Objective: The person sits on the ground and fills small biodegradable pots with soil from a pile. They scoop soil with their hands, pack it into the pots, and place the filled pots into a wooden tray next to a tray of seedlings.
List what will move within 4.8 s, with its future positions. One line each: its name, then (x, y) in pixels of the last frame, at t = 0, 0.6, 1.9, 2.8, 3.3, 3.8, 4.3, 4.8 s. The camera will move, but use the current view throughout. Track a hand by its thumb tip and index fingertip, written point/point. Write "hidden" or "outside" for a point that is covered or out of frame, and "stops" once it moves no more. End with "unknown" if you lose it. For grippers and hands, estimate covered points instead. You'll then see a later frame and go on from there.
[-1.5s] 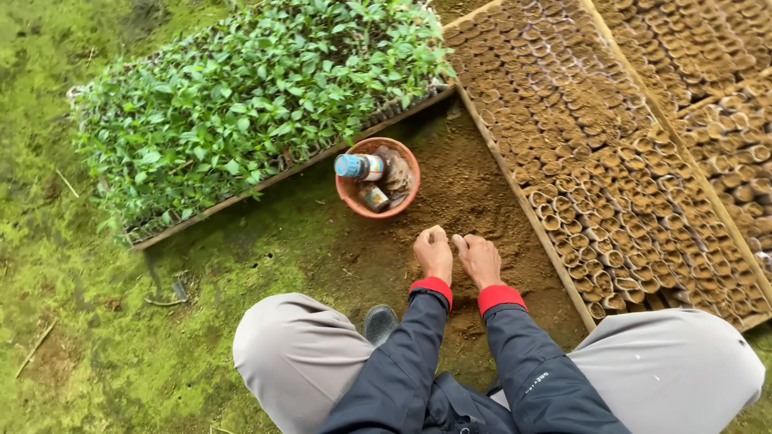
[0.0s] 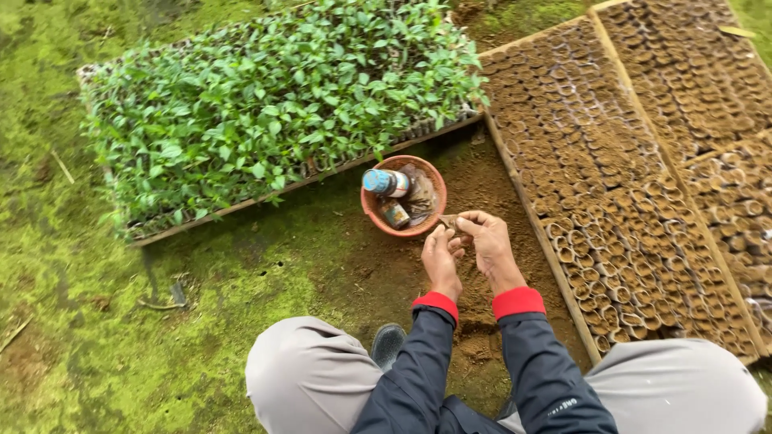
small soil-filled seedling pot: (450, 224) (491, 249) (486, 252) (475, 257) (461, 244) (471, 248) (477, 248) (483, 249)
left hand: (444, 230)/(442, 226) (485, 241)/(489, 246) (484, 257)/(482, 254) (473, 262)/(473, 263) (457, 244)/(457, 244) (466, 247)/(464, 249) (471, 249)/(468, 240) (473, 250)/(473, 251)
right hand: (457, 222)/(459, 217) (495, 251)/(498, 247) (495, 259)/(488, 256) (480, 260)/(480, 260) (428, 320)/(440, 285) (454, 288)/(466, 262) (485, 264)/(485, 260) (498, 247)/(496, 239)

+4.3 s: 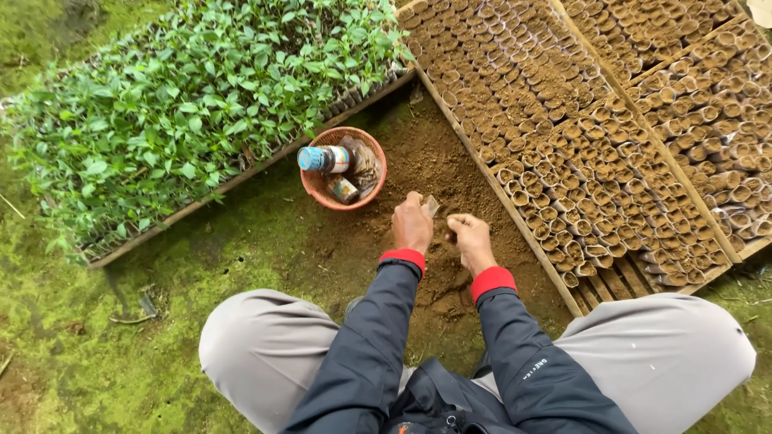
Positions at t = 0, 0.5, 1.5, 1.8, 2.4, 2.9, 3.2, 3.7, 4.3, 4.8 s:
left hand: (424, 208)/(421, 200) (430, 209)/(431, 210) (438, 210)/(441, 210) (442, 209)/(445, 210) (429, 196)/(436, 191) (426, 197)/(431, 190) (424, 196)/(434, 189) (423, 196)/(433, 187) (430, 194)/(439, 187) (431, 194)/(440, 187)
right hand: (450, 221)/(450, 217) (450, 201)/(447, 194) (462, 210)/(466, 203) (449, 206)/(451, 202) (448, 203)/(447, 195) (464, 192)/(464, 192) (439, 247)/(455, 226) (466, 209)/(466, 205) (463, 195)/(458, 190) (462, 197)/(456, 191)

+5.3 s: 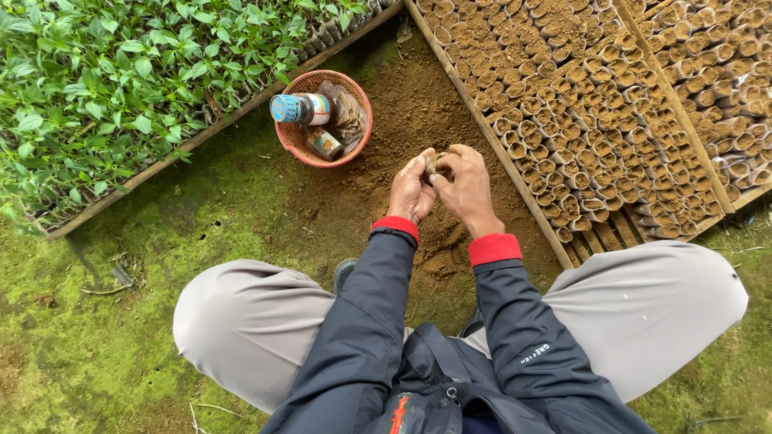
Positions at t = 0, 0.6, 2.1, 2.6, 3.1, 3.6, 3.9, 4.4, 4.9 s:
small soil-filled seedling pot: (434, 166) (432, 171) (419, 181) (419, 185) (416, 184) (413, 183) (412, 184) (417, 187) (418, 189)
left hand: (419, 157)/(426, 150) (421, 158)/(431, 160) (400, 167)/(417, 166) (403, 171)/(418, 171) (401, 172)/(418, 170) (393, 176)/(411, 174) (393, 174)/(411, 174) (394, 172)/(415, 176) (402, 171)/(418, 174)
right hand: (434, 176)/(436, 169) (438, 165)/(440, 165) (454, 176)/(451, 169) (428, 181)/(422, 176) (427, 184)/(417, 175) (444, 180)/(444, 171) (423, 226)/(425, 203) (439, 204)/(439, 199) (426, 187)/(419, 178)

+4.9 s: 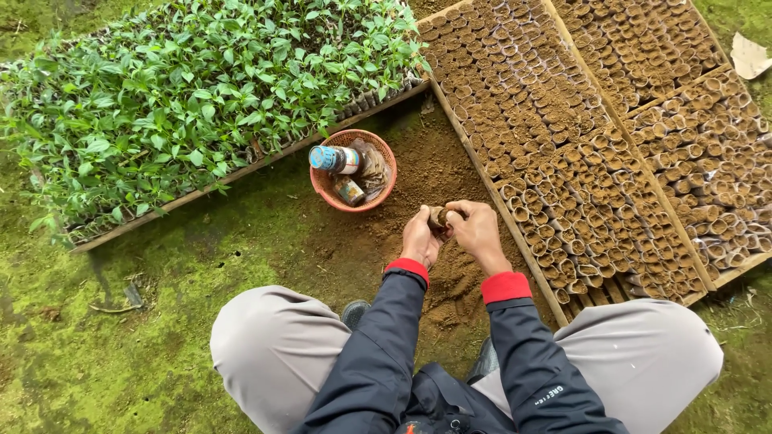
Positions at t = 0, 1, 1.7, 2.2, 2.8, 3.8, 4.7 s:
small soil-filled seedling pot: (438, 219) (460, 218) (447, 211) (447, 206) (461, 211) (601, 301) (582, 295)
left hand: (422, 204)/(435, 208) (445, 207)/(461, 207) (429, 200)/(447, 204) (432, 192)/(447, 191) (444, 194)/(459, 194) (582, 298)/(579, 293) (575, 292)/(571, 278)
right hand: (450, 216)/(444, 207) (469, 208)/(466, 206) (439, 267)/(448, 257) (467, 218)/(467, 210) (463, 207)/(466, 201) (609, 299)/(612, 294) (591, 294)/(595, 295)

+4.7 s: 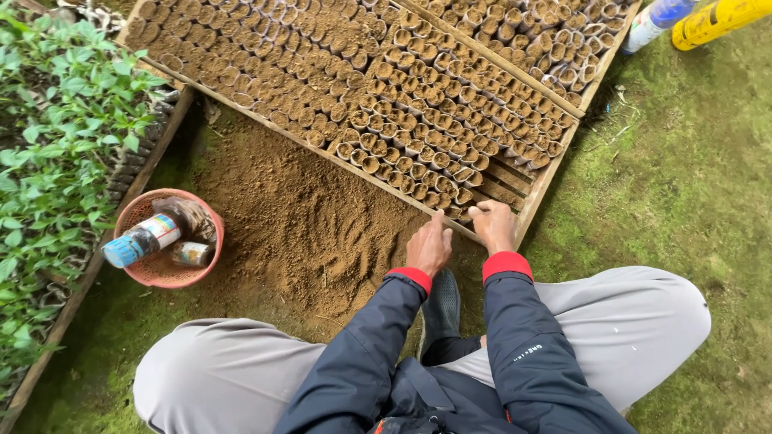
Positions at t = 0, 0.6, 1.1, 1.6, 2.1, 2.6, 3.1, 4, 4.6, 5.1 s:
small translucent seedling pot sleeve: hidden hidden hidden hidden hidden (177, 239) (196, 229) (270, 242) (284, 250) (272, 260)
left hand: (447, 232)/(440, 216) (330, 227)/(328, 224) (260, 248)/(281, 255) (218, 274)/(233, 272) (202, 278)/(207, 272) (216, 264)/(216, 259) (202, 252)/(206, 246) (253, 247)/(243, 236) (267, 251)/(259, 238) (271, 276)/(264, 268)
right hand: (472, 209)/(478, 205) (355, 216)/(349, 209) (304, 241)/(311, 237) (254, 245)/(259, 247) (172, 232)/(177, 234) (174, 233)/(177, 237) (202, 225)/(201, 220) (278, 239)/(280, 231) (283, 254)/(281, 254) (280, 261)/(281, 259)

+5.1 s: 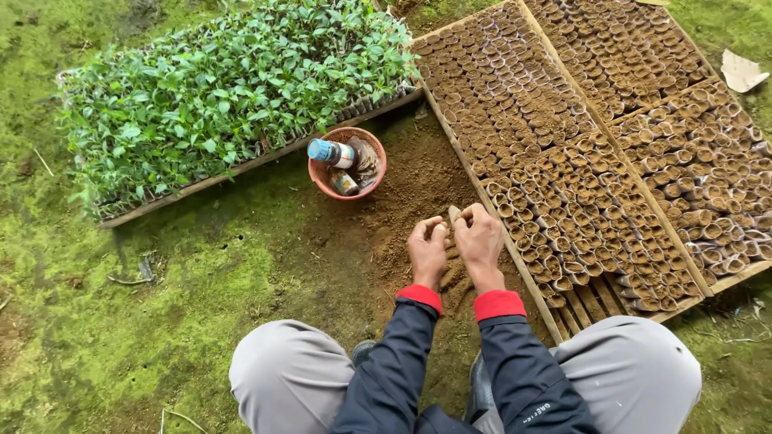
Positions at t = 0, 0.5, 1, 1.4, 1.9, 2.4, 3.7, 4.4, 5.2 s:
small translucent seedling pot sleeve: (455, 217) (434, 220) (426, 228) (422, 225) (430, 223) (428, 223) (444, 217) (442, 220) (449, 218)
left hand: (443, 227)/(441, 219) (437, 234)/(430, 218) (417, 231)/(422, 231) (416, 232)/(420, 233) (422, 225)/(424, 226) (424, 226)/(424, 228) (441, 223)/(440, 225) (443, 221)/(444, 222) (440, 210)/(445, 204)
right hand: (461, 221)/(460, 221) (442, 228)/(439, 221) (433, 232)/(431, 231) (428, 228)/(427, 228) (436, 244)/(450, 232) (440, 256)/(440, 251) (456, 213)/(454, 206) (448, 221)/(456, 214) (452, 209)/(458, 208)

